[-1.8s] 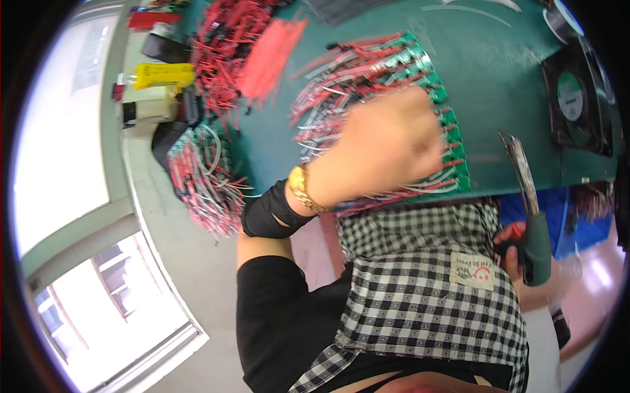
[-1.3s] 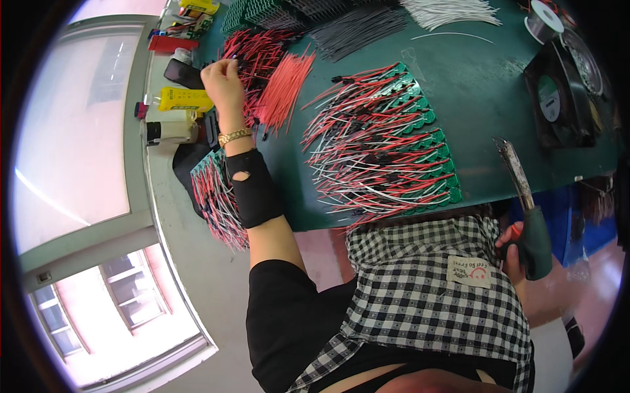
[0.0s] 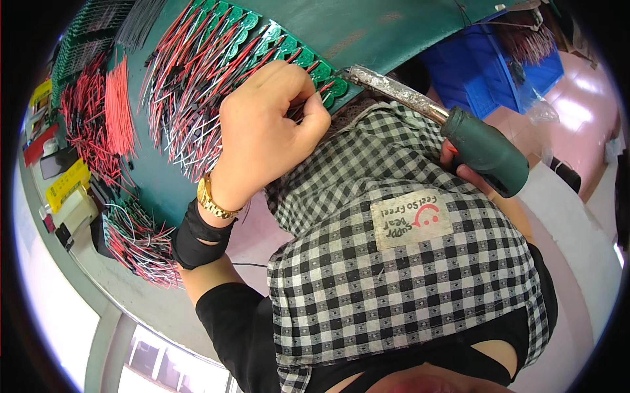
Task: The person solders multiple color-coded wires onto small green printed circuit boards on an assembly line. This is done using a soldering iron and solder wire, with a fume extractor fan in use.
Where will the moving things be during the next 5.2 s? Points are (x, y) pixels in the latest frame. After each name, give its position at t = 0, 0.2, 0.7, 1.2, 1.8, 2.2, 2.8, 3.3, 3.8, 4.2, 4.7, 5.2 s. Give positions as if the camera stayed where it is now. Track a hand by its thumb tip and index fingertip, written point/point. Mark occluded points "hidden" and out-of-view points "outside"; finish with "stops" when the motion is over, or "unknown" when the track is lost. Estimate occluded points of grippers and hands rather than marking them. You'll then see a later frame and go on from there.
green soldering gun: (461, 130) (462, 129) (470, 130) (476, 135) (466, 138) (472, 141) (481, 151) (469, 148) (479, 155) (484, 131) outside outside
green circuit panel with wires: (271, 74) (271, 74) (271, 74) (271, 74) (271, 74) (271, 74) (271, 74) (271, 74) (271, 74) (271, 74) (257, 103) (276, 122)
red and black connector wires: (303, 100) (304, 100) (309, 101) (313, 102) (316, 103) (317, 110) (317, 113) (321, 111) hidden hidden hidden hidden
left hand: (309, 99)/(303, 100) (310, 97)/(304, 98) (307, 91)/(304, 97) (314, 93)/(311, 94) (315, 95)/(314, 94) (316, 97)/(315, 95) (316, 101)/(315, 99) (316, 105)/(317, 101) (315, 107)/(317, 103) (317, 108)/(316, 106) (327, 122)/(325, 117) (204, 36)/(167, 21)
right hand: (453, 171)/(448, 146) (452, 170)/(448, 147) (451, 163)/(447, 134) (457, 141)/(453, 155) (448, 156)/(448, 159) (447, 153)/(446, 157) (451, 169)/(449, 162) (443, 185)/(444, 155) (448, 181)/(447, 156) (460, 171)/(449, 133) outside (459, 11)/outside

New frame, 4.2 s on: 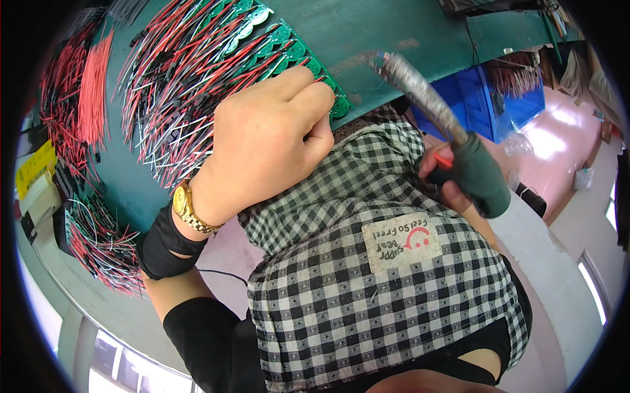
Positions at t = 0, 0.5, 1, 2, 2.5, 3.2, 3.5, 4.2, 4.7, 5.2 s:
green soldering gun: (470, 154) outside outside outside outside outside outside outside stops
green circuit panel with wires: (271, 79) (250, 97) (264, 121) (264, 121) (295, 92) (39, 241) (99, 198) hidden hidden hidden
green circuit panel with wires: (202, 41) (202, 41) (199, 33) (267, 69) (262, 72) hidden (89, 208) (95, 220) (84, 247) (84, 247)
left hand: (312, 112)/(313, 111) (322, 129)/(323, 123) (208, 16)/outside (309, 145)/(286, 11) (298, 112)/(303, 11) unknown
right hand: (444, 189)/(434, 152) (468, 25)/outside (476, 43)/(451, 4) (445, 15)/outside (446, 15)/outside (451, 19)/outside (445, 23)/outside (450, 44)/(418, 1) (454, 50)/(419, 3) (456, 48)/(421, 0)

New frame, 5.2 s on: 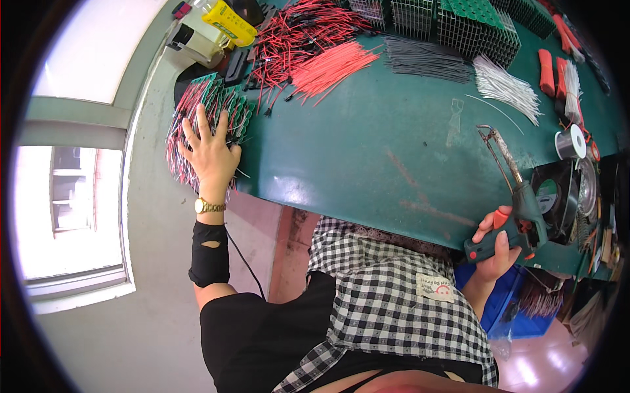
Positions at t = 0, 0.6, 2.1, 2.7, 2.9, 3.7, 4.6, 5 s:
green soldering gun: (525, 201) (515, 205) (533, 237) (533, 233) (534, 234) (535, 234) (534, 219) (541, 222)
bare green circuit panel: (472, 10) (472, 10) (433, 209) (444, 215) (440, 205) (447, 191) (447, 191) (441, 196)
bare green circuit panel: hidden hidden (454, 141) (454, 141) (454, 141) (456, 121) (463, 116) (463, 116)
left hand: (228, 149)/(224, 114) (455, 31)/outside (405, 238)/(453, 188) (435, 242)/(485, 211) (418, 255)/(466, 254) (465, 180)/(482, 152) (447, 198)/(454, 156) (443, 233)/(464, 176)
right hand: (503, 234)/(505, 205) (490, 229)/(497, 207) (500, 255)/(514, 228) (503, 249)/(514, 225) (502, 250)/(514, 226) (506, 248)/(516, 224) (509, 242)/(515, 215) (514, 245)/(520, 218)

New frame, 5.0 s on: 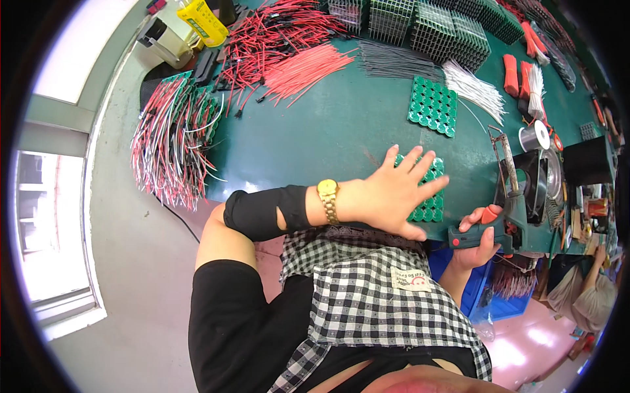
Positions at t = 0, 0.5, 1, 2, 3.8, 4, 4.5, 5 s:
green soldering gun: (515, 206) (513, 211) (515, 214) (507, 210) (439, 231) (436, 231) (433, 233) (466, 251)
small bunch of red wires: hidden hidden (307, 61) (328, 116) (354, 155) stops
left hand: (421, 224)/(438, 169) (385, 135)/(406, 101) (311, 50)/(309, 51) (370, 123)/(366, 122) (370, 157)/(368, 155) stops
right hand: (491, 230)/(494, 205) (491, 230)/(493, 206) (492, 232)/(496, 210) (486, 227)/(488, 206) (412, 259)/(412, 243) (412, 261)/(416, 236) (412, 256)/(413, 243) (431, 265)/(443, 243)

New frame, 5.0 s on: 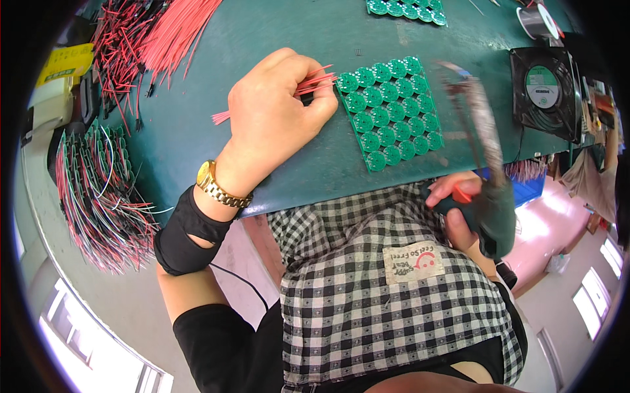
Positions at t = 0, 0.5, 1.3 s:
green soldering gun: (495, 192) (457, 188) (451, 186)
small bunch of red wires: (292, 91) (293, 106) (291, 108)
left hand: (317, 80)/(314, 80) (321, 102)/(319, 94) (319, 104)/(319, 98)
right hand: (451, 213)/(462, 184) (429, 217)/(427, 186) (423, 212)/(420, 180)

